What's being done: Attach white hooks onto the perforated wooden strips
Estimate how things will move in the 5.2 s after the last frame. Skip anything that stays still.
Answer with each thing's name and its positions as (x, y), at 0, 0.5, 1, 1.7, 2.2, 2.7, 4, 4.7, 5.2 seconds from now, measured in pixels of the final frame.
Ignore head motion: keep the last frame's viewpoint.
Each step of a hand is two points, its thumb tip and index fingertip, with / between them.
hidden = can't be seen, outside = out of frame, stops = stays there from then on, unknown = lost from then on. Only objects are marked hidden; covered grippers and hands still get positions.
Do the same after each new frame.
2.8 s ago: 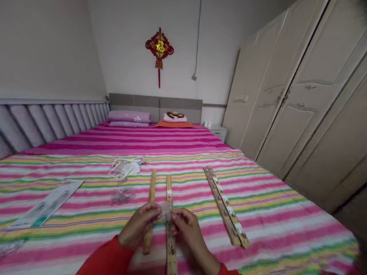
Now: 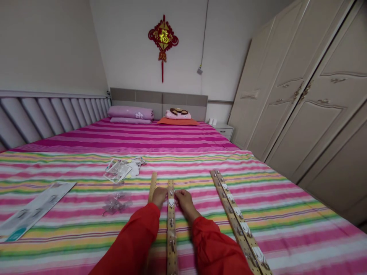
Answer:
clear adhesive hook: hidden hidden (109, 211) (110, 217) (111, 224) (115, 228) (129, 214) (132, 211) (151, 219)
left hand: (170, 184)/(171, 188) (127, 209)/(122, 212) (115, 214)/(113, 220) (110, 221)/(107, 225) (108, 232)/(108, 232) (109, 239)/(111, 236) (113, 241)/(109, 231) (119, 235)/(119, 230) (130, 218)/(131, 213)
right hand: (175, 191)/(177, 194) (184, 222)/(184, 224) (183, 228)/(183, 229) (183, 229)/(182, 229) (184, 229)/(183, 228) (138, 233)/(136, 230) (143, 208)/(142, 212) (148, 204)/(148, 208) (162, 211)/(165, 214)

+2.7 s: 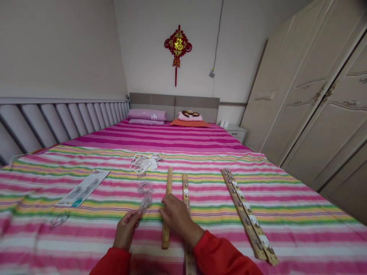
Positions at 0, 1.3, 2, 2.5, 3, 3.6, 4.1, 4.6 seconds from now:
clear adhesive hook: (146, 203) (157, 193) (160, 190) (175, 197) (184, 199) (187, 170) (186, 173) (186, 174)
clear adhesive hook: hidden (146, 205) (149, 204) (152, 204) (156, 203) stops
left hand: (141, 212)/(141, 211) (145, 212)/(140, 207) (149, 208)/(147, 206) (157, 196)/(157, 194) (180, 198)/(179, 201) (184, 170)/(184, 172) (182, 173)/(183, 175) (182, 174)/(182, 176)
right hand: (163, 209)/(161, 206) (165, 192)/(164, 194) (169, 189)/(169, 192) (181, 194)/(183, 197) (185, 191)/(187, 193) (189, 171)/(187, 172) (187, 173)/(184, 174) (187, 174)/(184, 175)

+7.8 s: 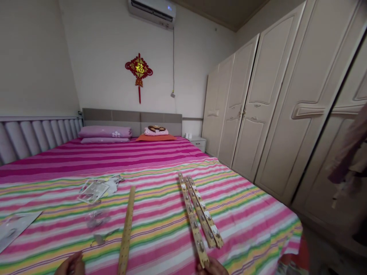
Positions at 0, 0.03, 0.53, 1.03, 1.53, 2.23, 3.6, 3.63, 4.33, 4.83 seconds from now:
perforated wooden strip: (128, 227) (128, 227) (128, 227) (128, 227) (127, 223) (138, 232) (137, 235) stops
clear adhesive hook: (112, 232) (112, 232) (112, 232) (112, 232) (112, 232) (112, 232) (109, 229) (110, 228) (124, 244) (135, 261)

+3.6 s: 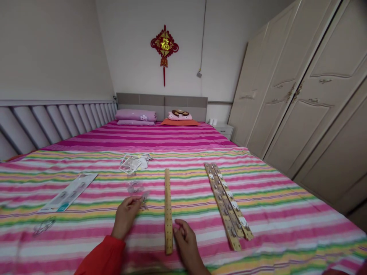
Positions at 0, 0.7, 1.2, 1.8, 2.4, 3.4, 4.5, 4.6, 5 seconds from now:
clear adhesive hook: (144, 196) (157, 212) (167, 227) (169, 234) (169, 242) stops
clear adhesive hook: (143, 205) (143, 205) (143, 205) (143, 205) (143, 205) (143, 205) (146, 215) (147, 217) (166, 230)
left hand: (142, 199)/(141, 198) (156, 219)/(154, 216) unknown
right hand: (175, 227)/(174, 222) (176, 220)/(174, 222) (171, 226)/(171, 226) (172, 236)/(175, 237) (172, 238)/(176, 238) (172, 241)/(176, 237) (178, 229)/(178, 235) (176, 228)/(178, 234) (180, 219)/(176, 229)

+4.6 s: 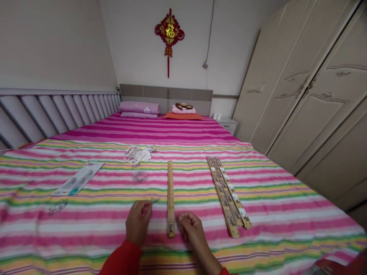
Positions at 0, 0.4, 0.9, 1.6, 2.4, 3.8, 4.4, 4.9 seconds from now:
clear adhesive hook: (153, 201) (171, 211) (178, 222) (174, 214) (171, 206) stops
left hand: (150, 205)/(151, 205) (161, 216)/(166, 215) (170, 227)/(175, 227) (170, 209)/(170, 205) (170, 200)/(168, 200) (170, 201)/(167, 201) (144, 182)/(141, 182) (137, 181)/(136, 178)
right hand: (179, 214)/(180, 220) (182, 206)/(178, 215) (181, 214)/(180, 219) (179, 209)/(179, 211) (173, 200)/(175, 202) (173, 202)/(176, 203) (175, 198)/(176, 203) (176, 198)/(177, 203)

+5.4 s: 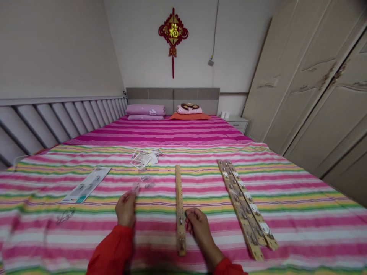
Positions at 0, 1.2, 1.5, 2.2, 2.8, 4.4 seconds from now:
clear adhesive hook: (136, 189) (184, 203) (181, 198) (180, 202) stops
left hand: (137, 192)/(133, 191) (181, 208)/(180, 205) (180, 196)/(179, 196) (179, 196)/(177, 198) (178, 197)/(177, 199) unknown
right hand: (186, 209)/(187, 213) (188, 203)/(188, 206) (184, 196)/(185, 199) stops

